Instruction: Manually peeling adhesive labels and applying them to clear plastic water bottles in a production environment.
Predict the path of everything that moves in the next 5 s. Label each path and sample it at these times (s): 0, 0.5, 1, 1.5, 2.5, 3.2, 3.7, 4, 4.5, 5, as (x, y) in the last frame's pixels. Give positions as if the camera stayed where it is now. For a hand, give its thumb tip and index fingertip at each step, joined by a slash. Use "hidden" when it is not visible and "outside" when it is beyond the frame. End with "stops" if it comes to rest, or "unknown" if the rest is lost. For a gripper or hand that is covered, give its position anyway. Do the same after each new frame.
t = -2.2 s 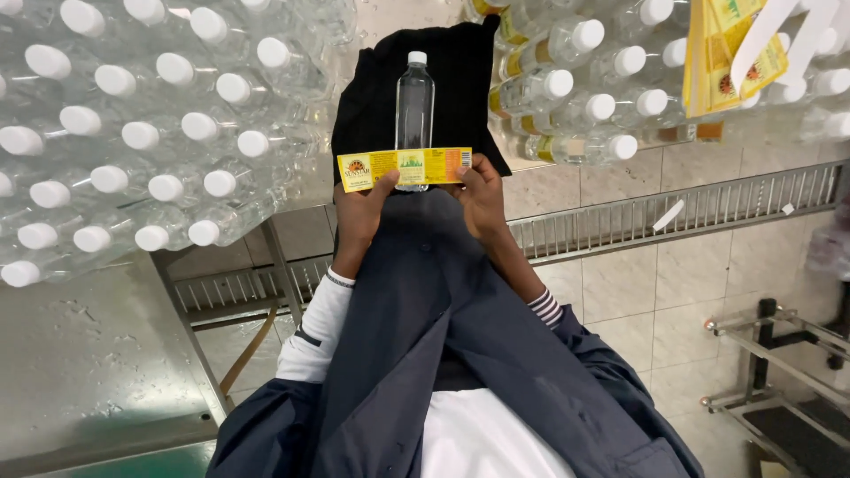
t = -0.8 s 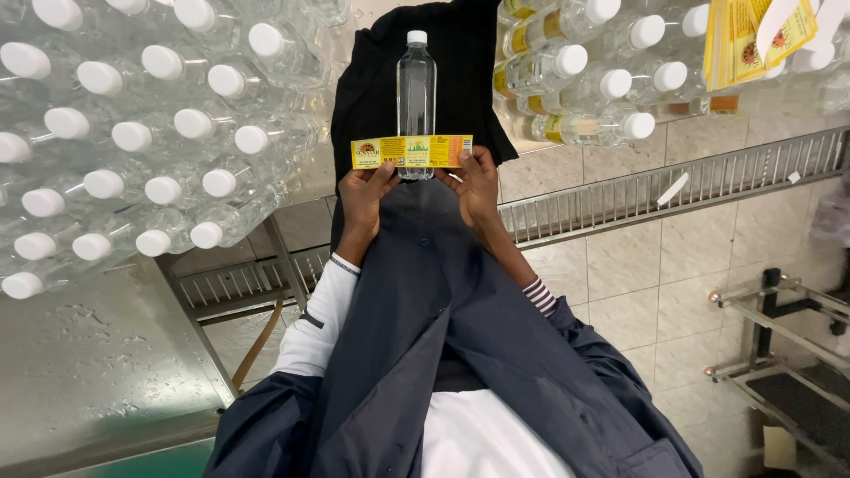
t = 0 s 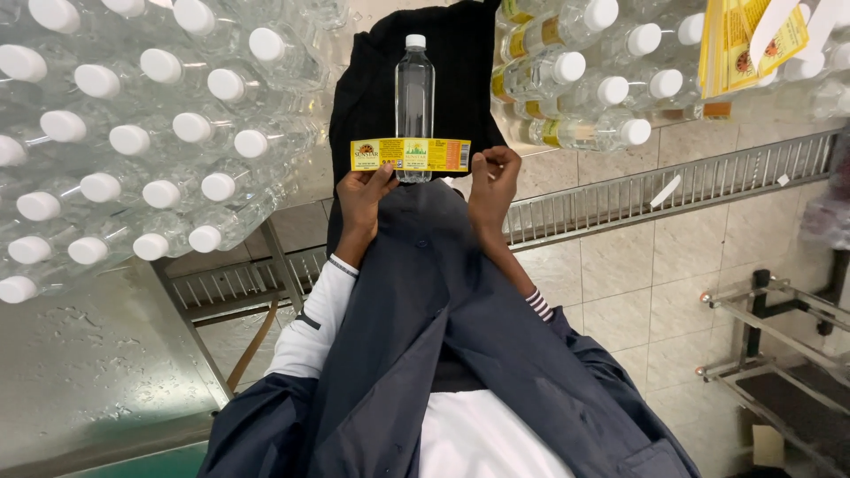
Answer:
clear plastic water bottle: (414, 109) (414, 109) (414, 106) (429, 104) (405, 148) (440, 168) (372, 184) (400, 139) (469, 133) (557, 209)
yellow adhesive label: (410, 155) (391, 153) (400, 153) (397, 165) (418, 213) (476, 216) (433, 248) (443, 202) (509, 198) (604, 157)
left hand: (393, 162)/(385, 162) (392, 160)/(388, 162) (388, 164)/(386, 157) (426, 219)/(395, 179) (428, 148)/(399, 102) (472, 209)/(454, 132) (285, 165)/(387, 107) (330, 98)/(388, 56) (459, 106)/(482, 63) (613, 245)/(629, 173)
right hand: (477, 154)/(486, 151) (420, 126)/(403, 137) (390, 79)/(439, 41) (404, 95)/(460, 58) (413, 180)/(413, 101) (430, 198)/(471, 154) (431, 279)/(441, 210) (444, 227)/(469, 179) (488, 216)/(505, 138) (543, 209)/(574, 174)

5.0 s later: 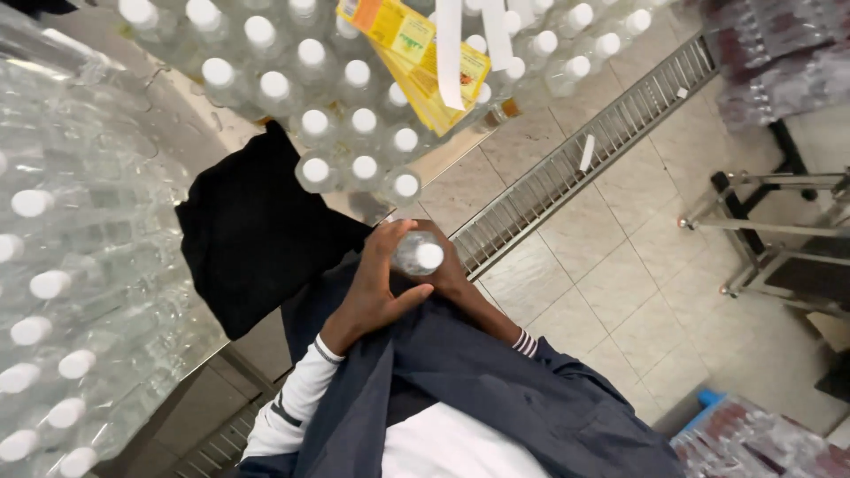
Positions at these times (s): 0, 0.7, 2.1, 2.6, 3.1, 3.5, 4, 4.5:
clear plastic water bottle: (417, 255) (509, 115) hidden hidden hidden hidden hidden hidden
yellow adhesive label: (403, 208) (489, 131) hidden hidden hidden hidden hidden hidden
yellow adhesive label: hidden hidden (379, 20) (353, 87) (299, 276) (304, 274) (266, 298) (265, 289)
water bottle with yellow label: (400, 189) (400, 189) (400, 189) (400, 189) (400, 189) (399, 191) (467, 229) (488, 255)
left hand: (428, 285)/(404, 223) (385, 266)/(380, 235) (242, 337)/(236, 311) (265, 325)/(259, 297) (305, 283)/(292, 245) (277, 281)/(265, 268) (238, 304)/(234, 291) (242, 297)/(226, 283)
right hand: (396, 265)/(411, 222) (480, 131)/(514, 123) (385, 41)/(389, 34) (374, 86)/(359, 76) (316, 308)/(308, 297) (380, 216)/(423, 172) (494, 233)/(454, 201) (507, 253)/(483, 221)

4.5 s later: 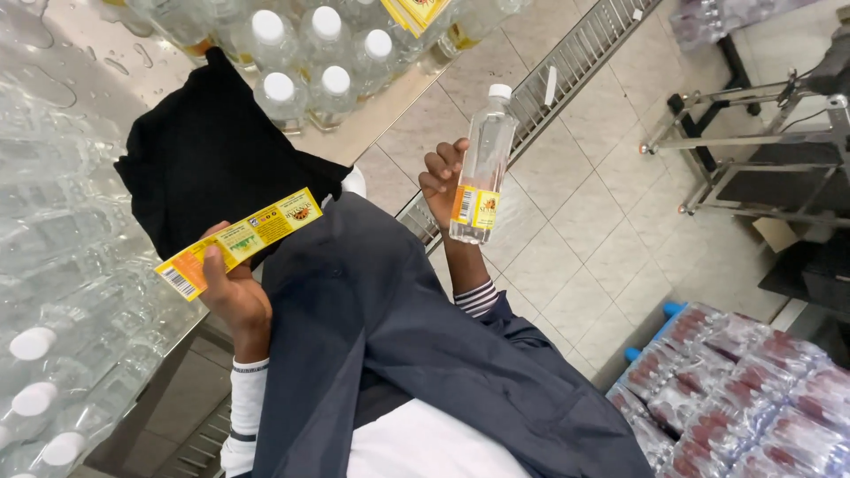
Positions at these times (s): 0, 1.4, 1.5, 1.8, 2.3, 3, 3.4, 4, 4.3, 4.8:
yellow adhesive label: (240, 242) (221, 263) (223, 261) (223, 258) (215, 267) (218, 262) (212, 270) (215, 262) (212, 265) (203, 264)
water bottle with yellow label: (483, 166) (452, 45) (457, 35) (458, 28) stops
water bottle with yellow label: (331, 98) (331, 98) (331, 98) (331, 98) (329, 108) (420, 64) stops
water bottle with yellow label: (283, 104) (283, 104) (283, 104) (283, 104) (283, 104) (283, 104) (283, 104) (283, 104) (283, 104) (391, 120)
left hand: (216, 252)/(194, 241) (198, 278)/(176, 275) (199, 276)/(177, 273) (199, 273)/(181, 269) (188, 282)/(170, 273) (190, 277)/(174, 270) (183, 284)/(167, 275) (185, 277)/(179, 264) (185, 281)/(173, 271) (174, 279)/(170, 264)
right hand: (497, 172)/(468, 140) (440, 59)/(491, 37) (448, 51)/(495, 30) (418, 73)/(466, 59) (314, 126)/(357, 98) (395, 94)/(446, 79) (337, 89)/(391, 69) (342, 91)/(387, 74) (281, 133)/(332, 88) (367, 132)/(417, 114)

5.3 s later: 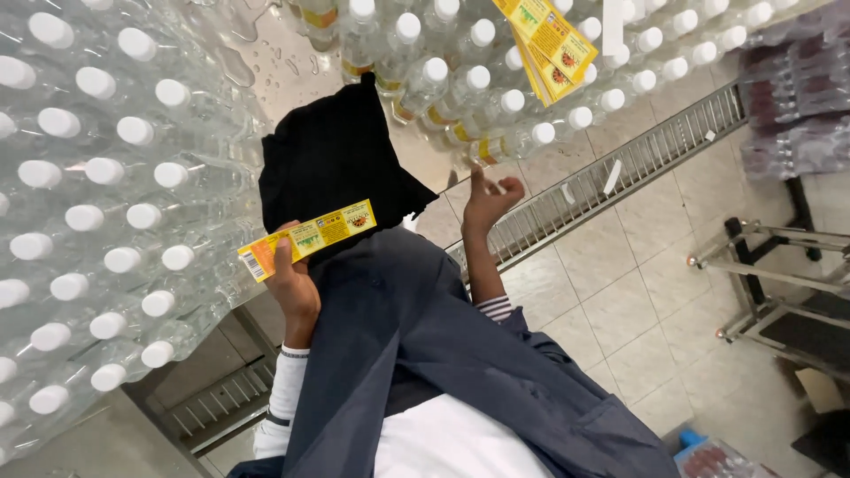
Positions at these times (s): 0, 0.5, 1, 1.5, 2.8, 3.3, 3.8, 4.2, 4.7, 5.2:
yellow adhesive label: (307, 238) (331, 221) (323, 270) (272, 315) (304, 287) (330, 226) (365, 230) (335, 218) (284, 207) (273, 221)
clear plastic water bottle: hidden hidden hidden (290, 105) (368, 150) (329, 179) stops
left hand: (283, 241)/(285, 229) (314, 230)/(307, 219) (309, 276)/(309, 273) (257, 327)/(257, 323) (289, 288)/(285, 287) (317, 240)/(311, 235) (362, 260)/(375, 254) (314, 247)/(320, 233) (297, 235)/(302, 233) (328, 248)/(321, 242)
right hand: (473, 166)/(505, 177) (361, 209)/(363, 200) (276, 164)/(274, 126) (275, 136)/(297, 81) (361, 185)/(393, 146) (369, 205)/(373, 205) (396, 215)/(367, 209) (351, 215)/(344, 202) (328, 260)/(342, 219) (349, 254)/(354, 221)

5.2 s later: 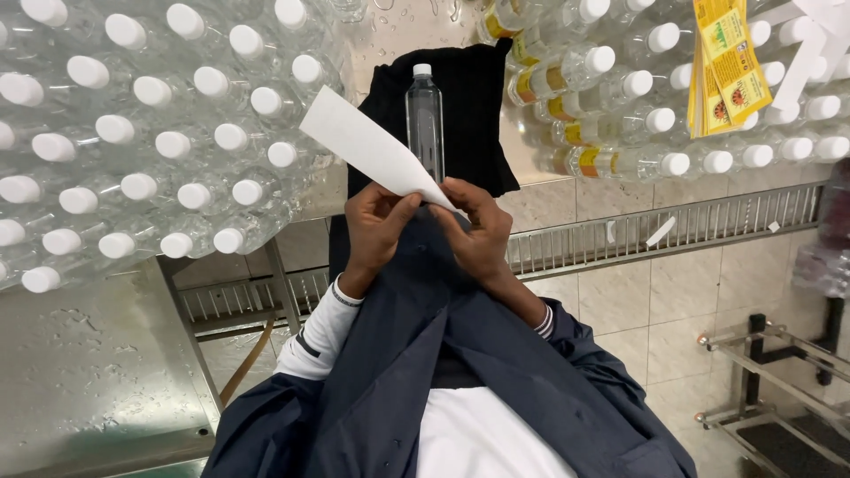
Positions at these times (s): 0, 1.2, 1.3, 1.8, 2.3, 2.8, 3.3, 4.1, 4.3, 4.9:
yellow adhesive label: (376, 150) (380, 197) (381, 186) (381, 191) (468, 180) (473, 195) (438, 186) (414, 202) (421, 202) (360, 180)
white backing paper strip: hidden hidden hidden hidden (506, 220) (481, 211) (454, 203) (446, 231) (444, 238) (416, 235)
white backing paper strip: hidden hidden hidden hidden hidden hidden hidden hidden (428, 220) (662, 117)
left hand: (418, 197)/(412, 188) (422, 243)/(411, 222) (426, 239)/(410, 218) (448, 233)/(443, 209) (438, 222)/(435, 212) (462, 231)/(452, 228) (421, 210)/(409, 203) (418, 212)/(418, 206) (422, 213)/(423, 207) (271, 195)/(292, 189)
right hand: (435, 209)/(453, 179) (450, 235)/(445, 227) (449, 240)/(446, 227) (454, 225)/(455, 220) outside (493, 164)/(495, 120) (462, 166)/(464, 155) (425, 223)/(421, 198) (430, 212)/(429, 197) (741, 138)/(719, 125)

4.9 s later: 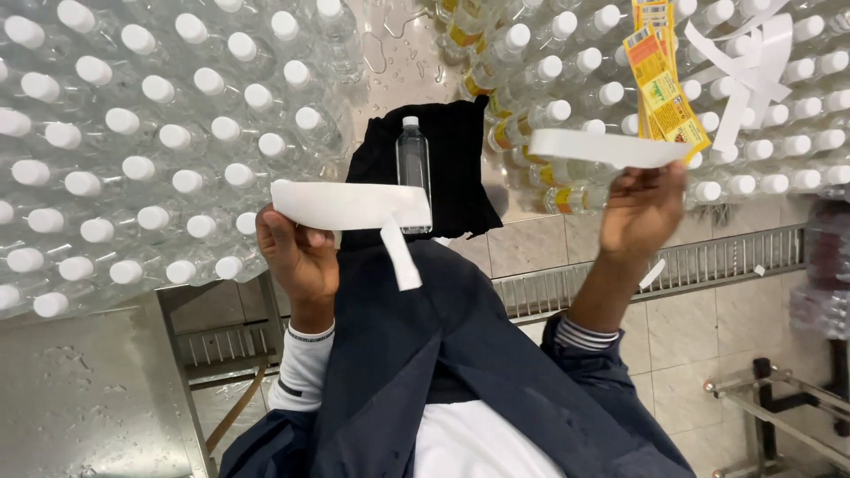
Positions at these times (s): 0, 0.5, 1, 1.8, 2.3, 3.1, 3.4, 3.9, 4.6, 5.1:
yellow adhesive label: (351, 206) (366, 202) (371, 215) (441, 222) (441, 209) (425, 193) (413, 199) (414, 209) stops
white backing paper strip: (401, 256) (418, 198) (783, 50) hidden hidden hidden hidden hidden hidden hidden
white backing paper strip: (608, 147) (813, 32) hidden hidden hidden hidden hidden hidden hidden hidden
left hand: (269, 217)/(289, 213) (320, 215)/(341, 210) (332, 225)/(337, 211) (400, 269)/(409, 233) (434, 211)/(430, 202) (408, 201)/(404, 203) (403, 210)/(394, 204) (406, 223)/(393, 213) stops
right hand: (682, 167)/(664, 157) (496, 169)/(515, 133) (752, 73)/(764, 81) (476, 193)/(468, 189) (440, 196)/(433, 187) (454, 198)/(455, 191) (432, 197)/(435, 198) (429, 203)/(433, 210) stops

